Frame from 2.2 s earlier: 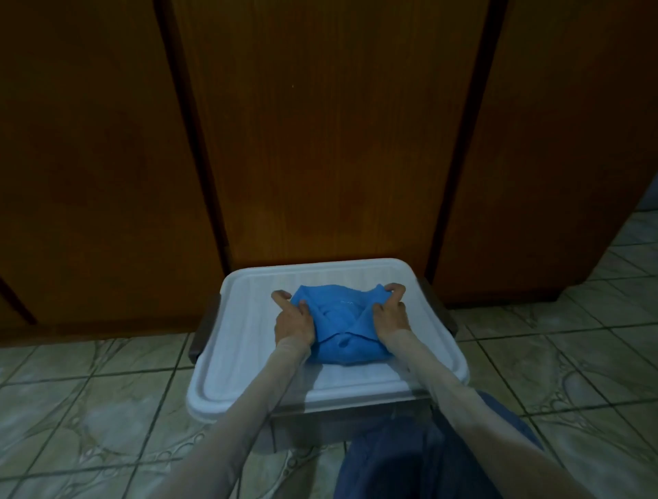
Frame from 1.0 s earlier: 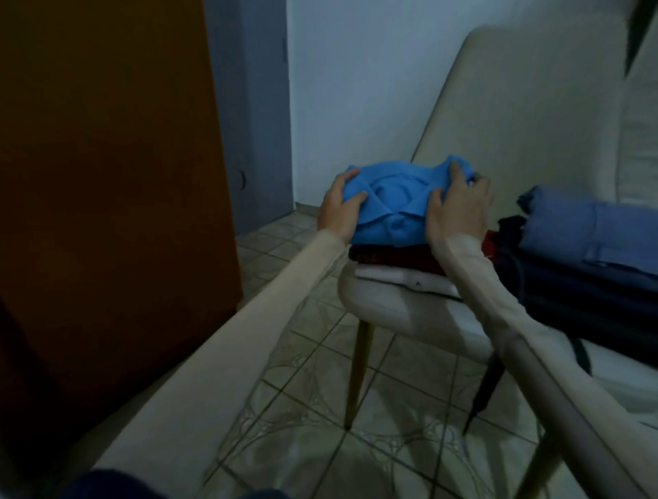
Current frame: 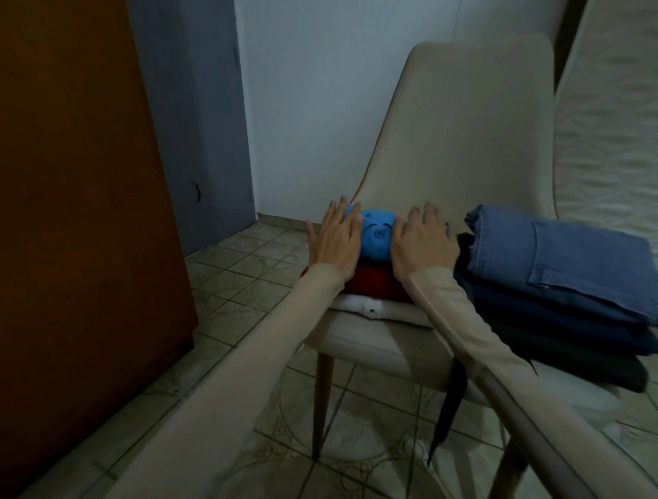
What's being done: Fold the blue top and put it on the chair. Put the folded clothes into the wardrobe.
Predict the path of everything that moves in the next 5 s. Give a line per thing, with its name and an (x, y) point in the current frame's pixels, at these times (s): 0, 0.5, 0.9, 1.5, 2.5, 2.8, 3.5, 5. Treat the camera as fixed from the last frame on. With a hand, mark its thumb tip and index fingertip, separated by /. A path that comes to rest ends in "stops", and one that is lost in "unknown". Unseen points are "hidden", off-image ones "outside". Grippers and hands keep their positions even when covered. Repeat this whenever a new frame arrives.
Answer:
wooden wardrobe door: (82, 216) (82, 216) (82, 216) (82, 216) (82, 216) (82, 216) (82, 216) outside
left hand: (357, 214)/(355, 199) (350, 224)/(352, 204) (248, 254)/(252, 225) (167, 210)/(179, 201) outside unknown
right hand: (402, 217)/(416, 210) (381, 217)/(393, 201) (272, 249)/(271, 214) (190, 189)/(201, 177) outside outside unknown

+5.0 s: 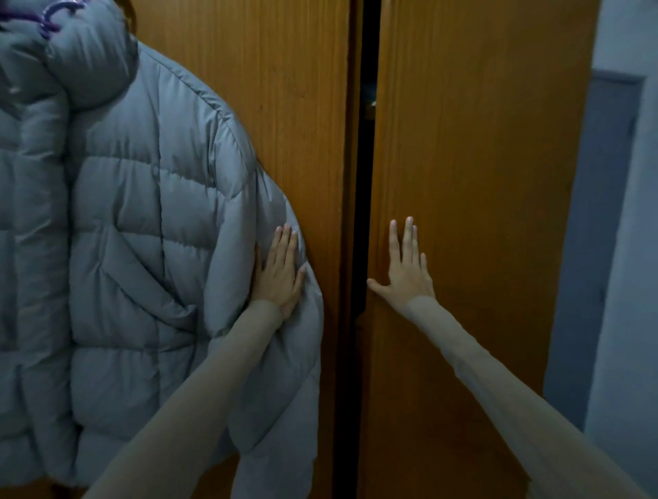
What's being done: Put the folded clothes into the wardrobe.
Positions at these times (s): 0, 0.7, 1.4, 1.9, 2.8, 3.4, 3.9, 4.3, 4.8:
wooden wardrobe door: (468, 247) (598, 258) outside outside outside stops
left hand: (307, 259)/(291, 227) (633, 185)/(600, 144) outside outside outside unknown
right hand: (364, 280)/(396, 221) (596, 338)/(647, 240) outside outside unknown

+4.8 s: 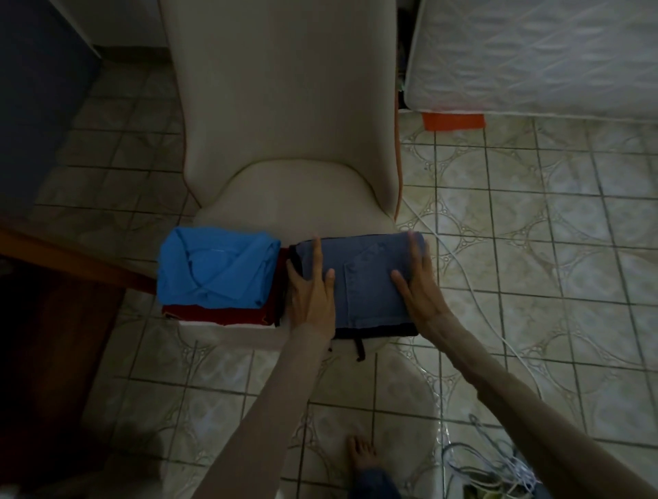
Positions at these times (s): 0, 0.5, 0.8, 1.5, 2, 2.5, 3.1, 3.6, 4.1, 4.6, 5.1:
stack of folded jeans: (360, 284) (357, 284) (356, 282) (356, 290) (364, 299) hidden hidden hidden hidden hidden hidden
left hand: (331, 263)/(309, 236) (350, 258)/(318, 231) (347, 258)/(316, 234) (334, 268)/(306, 246) (335, 277)/(297, 244) unknown
right hand: (385, 265)/(407, 229) (367, 274)/(384, 233) (372, 269)/(380, 235) (372, 269)/(378, 237) (380, 272)/(392, 232) unknown

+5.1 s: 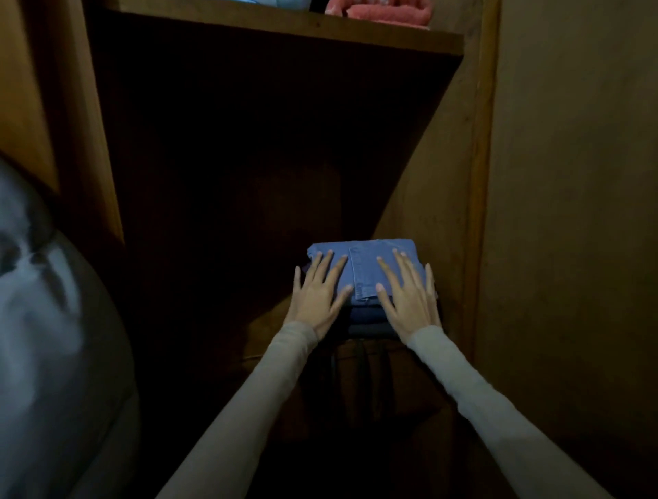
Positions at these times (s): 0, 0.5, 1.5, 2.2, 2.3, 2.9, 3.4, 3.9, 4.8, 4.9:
left hand: (350, 282)/(341, 249) (368, 312)/(366, 251) (364, 344)/(358, 292) unknown
right hand: (373, 281)/(378, 258) (391, 322)/(390, 259) (418, 351)/(417, 291) unknown

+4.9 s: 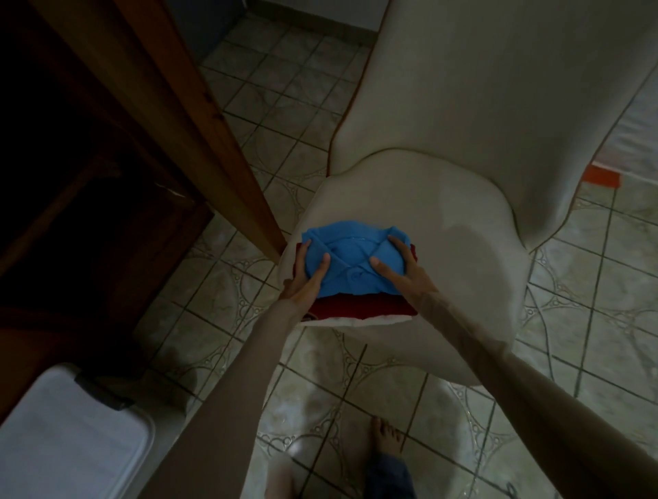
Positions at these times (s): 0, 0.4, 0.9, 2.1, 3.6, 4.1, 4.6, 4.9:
blue collared top: (353, 258) (270, 320) outside hidden hidden hidden hidden hidden
folded red and white clothes: (357, 310) (287, 378) outside hidden hidden hidden hidden hidden
left hand: (331, 247)/(310, 233) (237, 319)/(229, 304) outside unknown
right hand: (368, 257)/(384, 234) (275, 316)/(296, 285) outside unknown

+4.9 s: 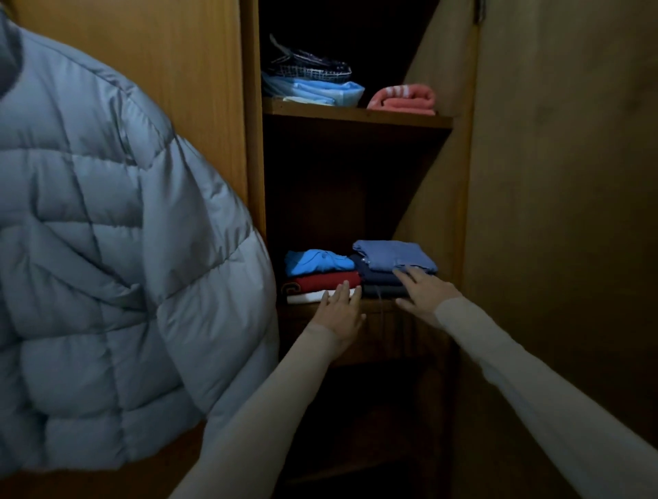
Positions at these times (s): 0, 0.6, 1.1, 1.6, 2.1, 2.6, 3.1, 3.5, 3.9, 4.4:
wooden wardrobe door: (565, 237) (565, 237) (565, 237) (575, 176) (531, 188) (427, 226) (383, 202) (375, 195) (376, 203) (379, 209)
left hand: (361, 310)/(355, 282) (478, 329)/(461, 285) outside outside outside/(600, 206) (370, 277)/(354, 228) (306, 219)/(298, 181) (319, 202)/(320, 168) (321, 210)/(316, 179) (323, 212)/(315, 182)
right hand: (395, 295)/(391, 263) (583, 191)/(564, 118) outside outside outside (381, 167)/(378, 114) (349, 198)/(345, 159) (339, 208)/(341, 172) (331, 209)/(341, 179) (330, 211)/(337, 182)

